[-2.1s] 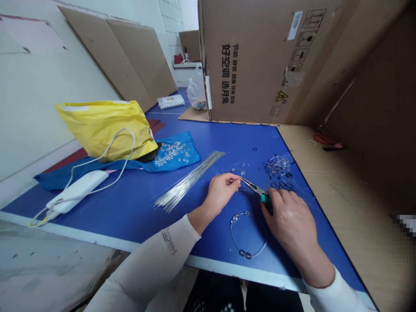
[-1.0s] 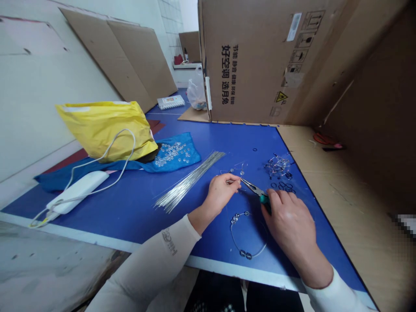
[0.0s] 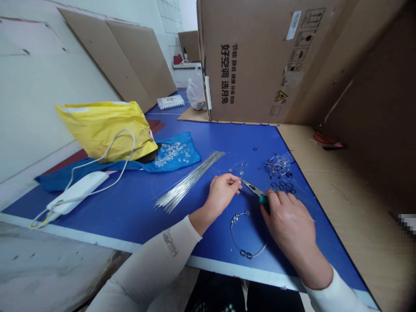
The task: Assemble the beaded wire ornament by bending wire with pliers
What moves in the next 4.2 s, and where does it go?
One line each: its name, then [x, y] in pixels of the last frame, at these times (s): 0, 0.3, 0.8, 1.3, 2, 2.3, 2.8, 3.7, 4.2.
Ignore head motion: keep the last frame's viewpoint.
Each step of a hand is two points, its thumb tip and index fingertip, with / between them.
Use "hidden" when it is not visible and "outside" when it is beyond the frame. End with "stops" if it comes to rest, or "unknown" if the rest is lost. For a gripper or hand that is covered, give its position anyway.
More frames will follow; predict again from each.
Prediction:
left hand: [238, 182]/[241, 182] [238, 182]/[241, 183] [238, 182]/[241, 182] [238, 182]/[242, 182] [238, 182]/[242, 183] [238, 182]/[242, 183] [238, 182]/[242, 182] [238, 175]/[241, 175] [237, 174]/[242, 172]
right hand: [264, 201]/[267, 197] [265, 202]/[267, 198] [265, 202]/[268, 196] [265, 202]/[267, 195] [264, 201]/[267, 195] [263, 202]/[267, 195] [265, 202]/[267, 196] [262, 200]/[264, 194] [259, 203]/[259, 204]

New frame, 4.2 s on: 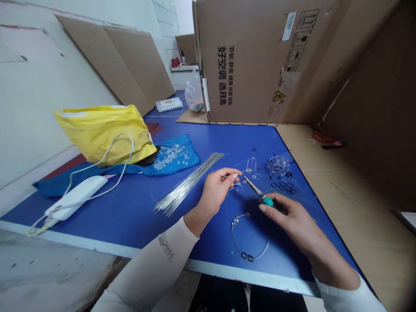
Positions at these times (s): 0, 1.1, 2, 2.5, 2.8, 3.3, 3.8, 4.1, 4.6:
green-handled needle-nose pliers: [267, 200] [269, 202] [269, 202] [269, 203] [269, 203] [270, 203] [269, 203] [269, 203] [281, 192]
left hand: [237, 175]/[241, 173] [240, 178]/[246, 177] [238, 178]/[246, 179] [238, 179]/[246, 180] [239, 179]/[246, 180] [240, 178]/[246, 180] [240, 179]/[246, 180] [239, 178]/[245, 179] [237, 175]/[241, 176]
right hand: [259, 204]/[260, 206] [262, 207]/[261, 204] [261, 207]/[261, 204] [262, 207]/[261, 205] [262, 207]/[261, 206] [261, 206]/[262, 206] [262, 207]/[262, 209] [261, 206]/[260, 206] [273, 195]/[271, 198]

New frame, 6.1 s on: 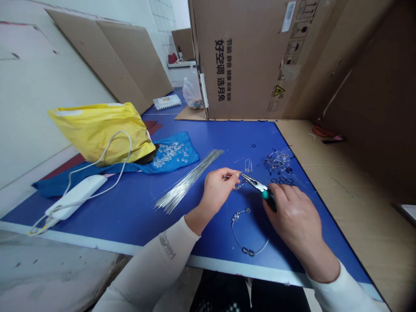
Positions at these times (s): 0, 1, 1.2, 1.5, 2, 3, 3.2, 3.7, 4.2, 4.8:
green-handled needle-nose pliers: [267, 192] [270, 194] [289, 183] [334, 178] [363, 195] stops
left hand: [238, 174]/[241, 175] [236, 170]/[238, 171] [233, 166]/[235, 166] [226, 155]/[236, 165] [228, 155]/[245, 170] [224, 153]/[233, 154] [229, 157]/[233, 155] [235, 162]/[232, 163] [235, 162]/[234, 163] [236, 163]/[237, 167]
right hand: [266, 195]/[268, 188] [263, 194]/[268, 185] [276, 182]/[282, 178] [318, 177]/[324, 181] [316, 171]/[314, 169] [256, 161]/[250, 164] [259, 159]/[254, 161] [257, 162]/[252, 164] [255, 164]/[251, 166] [254, 163]/[249, 172]

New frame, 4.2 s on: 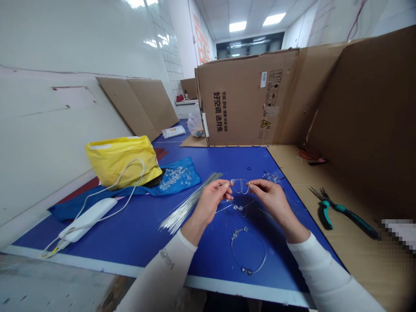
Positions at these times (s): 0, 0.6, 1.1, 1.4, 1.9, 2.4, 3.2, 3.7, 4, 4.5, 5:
bent wire ornament with clear beads: [237, 195] [239, 198] [240, 201] [239, 202] [236, 200] [239, 202] [241, 203] [239, 208] [238, 211] [239, 207] [240, 206]
left hand: [231, 183]/[232, 185] [232, 184]/[234, 188] [233, 186]/[235, 190] [233, 185]/[234, 190] [229, 181]/[231, 186] [232, 185]/[234, 189] [234, 185]/[232, 190] [236, 188]/[232, 194] [237, 188]/[233, 195] [238, 192]/[236, 192] [233, 187]/[231, 188]
right hand: [249, 185]/[247, 186] [247, 184]/[244, 192] [247, 187]/[246, 196] [247, 186]/[247, 197] [244, 192]/[243, 188] [250, 184]/[248, 191] [248, 185]/[249, 192] [243, 189]/[242, 187] [241, 195]/[239, 197] [243, 191]/[243, 196] [248, 186]/[246, 185]

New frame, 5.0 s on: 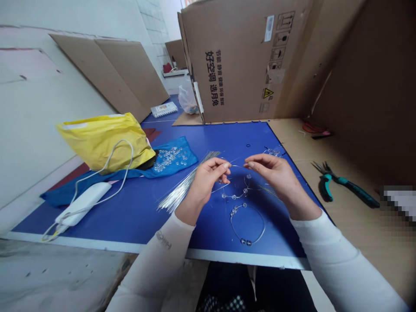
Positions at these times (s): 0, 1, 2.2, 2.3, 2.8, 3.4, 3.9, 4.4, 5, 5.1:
bent wire ornament with clear beads: [238, 184] [227, 177] [233, 181] [233, 181] [232, 179] [230, 177] [231, 180] [230, 181] [227, 181] [227, 182]
short thin wire piece: hidden hidden hidden hidden hidden hidden [268, 182] [260, 168] [240, 167] [240, 168]
left hand: [231, 164]/[229, 166] [219, 157]/[220, 159] [225, 160]/[227, 161] [225, 160]/[227, 162] [224, 159]/[226, 161] [222, 157]/[223, 158] [223, 159]/[225, 160] [228, 161]/[230, 160] [236, 169]/[234, 168] [236, 169]/[234, 169]
right hand: [247, 163]/[245, 162] [273, 184]/[274, 187] [269, 178]/[267, 180] [271, 180]/[268, 182] [275, 180]/[269, 182] [276, 189]/[274, 195] [270, 184]/[271, 187] [264, 171]/[264, 174] [245, 167]/[240, 171] [244, 167]/[240, 170]

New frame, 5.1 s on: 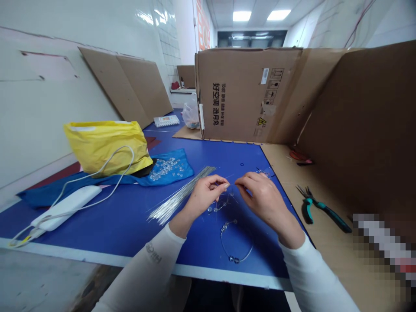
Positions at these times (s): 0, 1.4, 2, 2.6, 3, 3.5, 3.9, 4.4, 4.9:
bent wire ornament with clear beads: [221, 197] [230, 198] [230, 197] [231, 200] [231, 200] [231, 200] [232, 200] [233, 202] [233, 206]
short thin wire piece: [234, 185] [236, 182] [236, 184] [237, 186] [238, 185] [249, 182] [243, 184] stops
left hand: [230, 185]/[229, 185] [235, 188]/[233, 193] [234, 189]/[231, 194] [235, 193]/[233, 198] [236, 192]/[234, 198] [230, 183]/[236, 182] [232, 185]/[231, 182] [233, 187]/[230, 188] [234, 187]/[230, 188]
right hand: [238, 184]/[234, 187] [240, 178]/[238, 178] [239, 182]/[238, 182] [240, 182]/[240, 184] [241, 180]/[240, 183] [251, 175]/[250, 176] [246, 178]/[246, 182] [248, 179]/[247, 183] [246, 181]/[244, 185]

